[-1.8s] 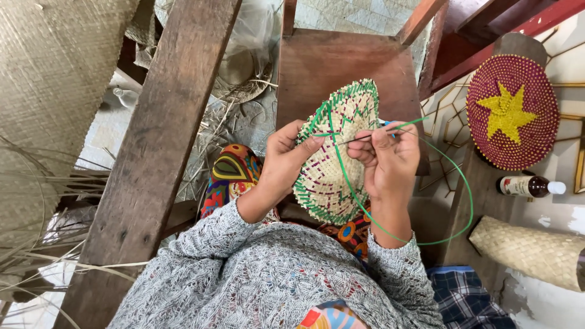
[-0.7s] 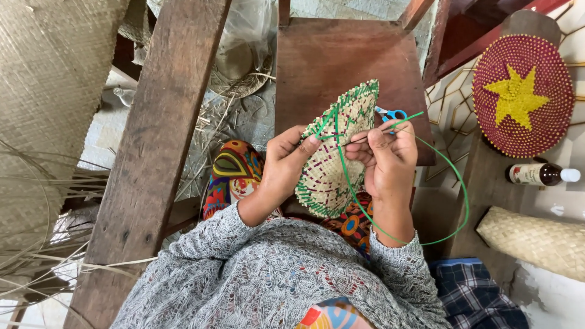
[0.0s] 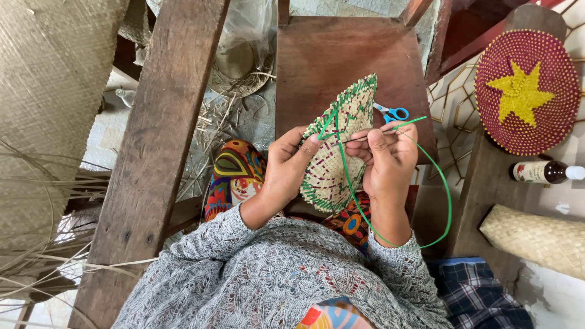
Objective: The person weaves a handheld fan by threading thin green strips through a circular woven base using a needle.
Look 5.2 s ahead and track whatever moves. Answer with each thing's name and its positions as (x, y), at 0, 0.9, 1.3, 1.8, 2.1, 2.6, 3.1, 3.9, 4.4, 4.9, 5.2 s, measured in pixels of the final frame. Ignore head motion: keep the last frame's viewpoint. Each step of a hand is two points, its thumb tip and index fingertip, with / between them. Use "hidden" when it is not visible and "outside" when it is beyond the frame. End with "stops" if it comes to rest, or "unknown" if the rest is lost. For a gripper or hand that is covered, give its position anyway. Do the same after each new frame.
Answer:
round woven fan base: (337, 148) (340, 146) (341, 148) (337, 146) (340, 144) (343, 142) (337, 149) (340, 149) (332, 161) (333, 151) (335, 148)
metal needle: (366, 136) (366, 138) (369, 138) (365, 135) (365, 136) (362, 138) (357, 138) (363, 138) (354, 138) (346, 137) (332, 148)
thin green strip: (433, 243) (427, 246) (433, 244) (435, 231) (426, 243) (372, 255) (420, 232) (400, 233) (462, 198) (425, 216) (412, 217)
right hand: (377, 129)/(386, 128) (381, 130)/(388, 129) (384, 128)/(391, 127) (376, 127)/(384, 128) (378, 128)/(387, 127) (371, 129)/(380, 130) (364, 129)/(374, 126) (375, 128)/(383, 128) (363, 130)/(367, 127) (352, 133)/(359, 129) (336, 145)/(343, 146)

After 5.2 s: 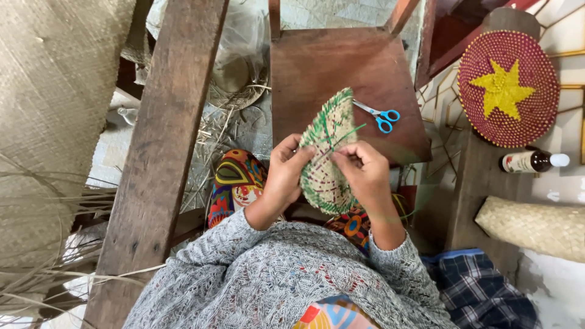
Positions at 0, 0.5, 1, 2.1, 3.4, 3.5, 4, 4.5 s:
round woven fan base: (328, 154) (332, 155) (335, 154) (339, 156) (320, 127) (319, 119) (324, 118) (342, 122)
metal needle: (325, 154) (323, 158) (323, 166) (322, 167) (310, 129) (300, 131) (321, 151) (333, 156)
thin green strip: (407, 216) (410, 223) (418, 234) (360, 290) (270, 168) (251, 176) (376, 204) (370, 210)
left hand: (314, 145)/(314, 138) (324, 146)/(323, 142) (327, 154)/(327, 148) (318, 153)/(317, 151) (297, 128)/(292, 129) (282, 126)/(277, 126) (313, 141)/(307, 139) (334, 151)/(328, 145)
right hand: (329, 150)/(336, 151) (334, 159)/(342, 173) (333, 168)/(341, 178) (337, 174)/(342, 185) (329, 182)/(330, 177) (351, 179)/(350, 170) (327, 176)/(325, 185) (330, 174)/(335, 179)

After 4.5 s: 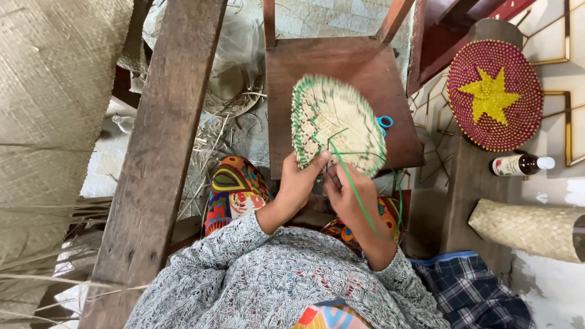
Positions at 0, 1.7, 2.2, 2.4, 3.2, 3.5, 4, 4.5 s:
round woven fan base: (336, 125) (319, 96) (353, 114) (348, 117) (362, 132) (364, 131) (360, 130) (343, 155)
metal needle: (328, 159) hidden hidden hidden hidden hidden hidden (364, 160)
thin green strip: (366, 212) (300, 181) (324, 210) (349, 243) (342, 320) (345, 318) (345, 275) (295, 195)
left hand: (329, 154)/(323, 148) (304, 99)/(297, 92) (333, 137)/(318, 125) (333, 141)/(318, 128) (331, 144)/(316, 135) (329, 144)/(316, 137) (331, 147)/(317, 135) (331, 148)/(331, 130)
right hand: (326, 177)/(331, 182) (412, 320)/(412, 316) (326, 171)/(347, 174) (326, 166)/(345, 179) (318, 199)/(336, 215) (317, 205)/(336, 217) (311, 210)/(326, 212) (355, 158)/(354, 150)

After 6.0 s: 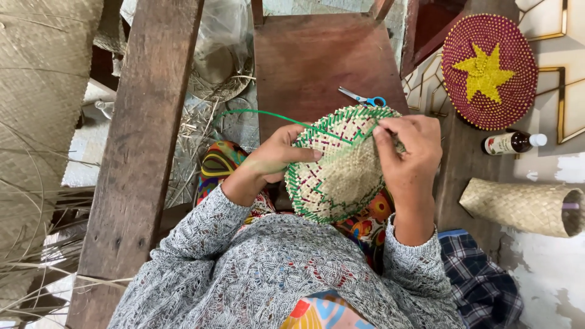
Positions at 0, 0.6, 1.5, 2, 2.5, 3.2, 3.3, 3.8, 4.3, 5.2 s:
round woven fan base: (344, 164) (334, 169) (332, 181) (330, 184) (329, 182) (330, 184) (331, 184) (332, 186) (331, 182) (328, 118)
metal needle: (379, 130) (365, 129) (354, 133) (347, 136) (346, 134) (346, 136) (345, 136) (343, 139) (350, 125) (325, 119)
thin green strip: (247, 111) (264, 201) (339, 67) (337, 72) (334, 74) (325, 62) (325, 60) (295, 99) (315, 38) (226, 36)
left hand: (323, 154)/(324, 133) (322, 153)/(325, 140) (320, 160)/(326, 143) (318, 158)/(325, 140) (315, 152)/(322, 138) (321, 152)/(328, 140) (320, 153)/(328, 140) (324, 155)/(332, 140) (328, 152)/(335, 138) (295, 116)/(287, 110)
right hand: (377, 124)/(380, 123) (384, 112)/(393, 115) (365, 112)/(372, 109) (355, 116)/(363, 113) (357, 113)/(364, 112) (351, 116)/(359, 116) (351, 116)/(359, 116) (345, 126)/(355, 122) (350, 112)/(355, 116) (319, 169)/(325, 183)

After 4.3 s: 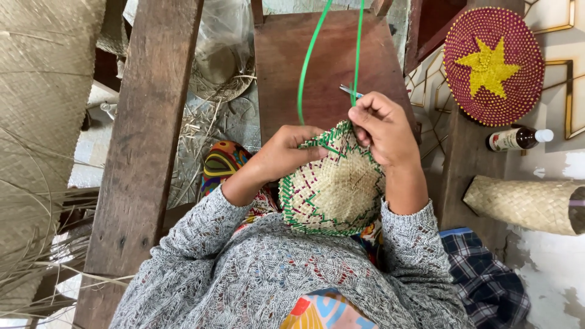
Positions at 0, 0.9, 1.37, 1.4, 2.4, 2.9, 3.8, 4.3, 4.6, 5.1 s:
round woven fan base: (333, 181) (330, 117) (328, 116) (328, 117) (306, 119) (307, 117) (272, 108) (287, 111) (287, 118) (295, 120)
metal needle: (352, 123) (326, 117) (311, 114) (311, 115) (342, 155) hidden hidden hidden hidden hidden
thin green strip: (315, 37) (226, 36) (182, 162) (177, 162) (266, 79) (205, 87) hidden hidden hidden (350, 232)
left hand: (329, 151)/(336, 137) (296, 115)/(288, 110) (300, 127)/(294, 126) (300, 128)/(294, 127) (291, 122)/(279, 115) (279, 121)/(271, 114) (239, 112)/(235, 103) (254, 111)/(254, 113) (258, 117)/(244, 127) (279, 129)/(278, 121)
right hand: (351, 110)/(357, 114) (320, 168)/(326, 182) (316, 143)/(324, 145) (316, 144)/(322, 146) (331, 155)/(337, 156) (324, 173)/(324, 173) unknown

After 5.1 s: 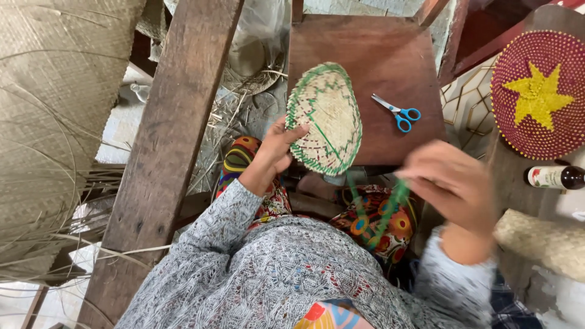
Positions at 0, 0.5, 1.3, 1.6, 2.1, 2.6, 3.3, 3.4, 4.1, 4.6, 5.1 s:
round woven fan base: (324, 119) (356, 130) (363, 139) (369, 137) (371, 136) (370, 140) (359, 155) (359, 155) (363, 146) (358, 152) (360, 152)
metal needle: hidden (382, 131) (381, 139) (383, 144) (390, 144) (387, 145) (374, 145) (374, 146) (373, 150) (372, 147) (369, 150)
thin green strip: (373, 239) (452, 257) (442, 279) (436, 288) (452, 295) (440, 299) (489, 253) (488, 255) (421, 286) (455, 267) (409, 275)
left hand: (308, 126)/(307, 117) (328, 134)/(332, 132) (337, 146)/(346, 147) (344, 147)/(350, 141) (345, 145)/(349, 143) (347, 150)/(351, 148) (348, 154)/(351, 152) (346, 155)/(350, 153) (341, 149)/(347, 151) (349, 148)/(352, 149) (346, 150)/(348, 150)
right hand: (409, 181)/(398, 176) (410, 118)/(407, 123) (409, 129)/(410, 131) (409, 134)/(412, 137) (426, 134)/(428, 136) (418, 135)/(420, 136) (392, 129)/(397, 129) (391, 131)/(396, 130) (392, 140)/(399, 144) (388, 139)/(394, 144) (387, 139)/(393, 145)

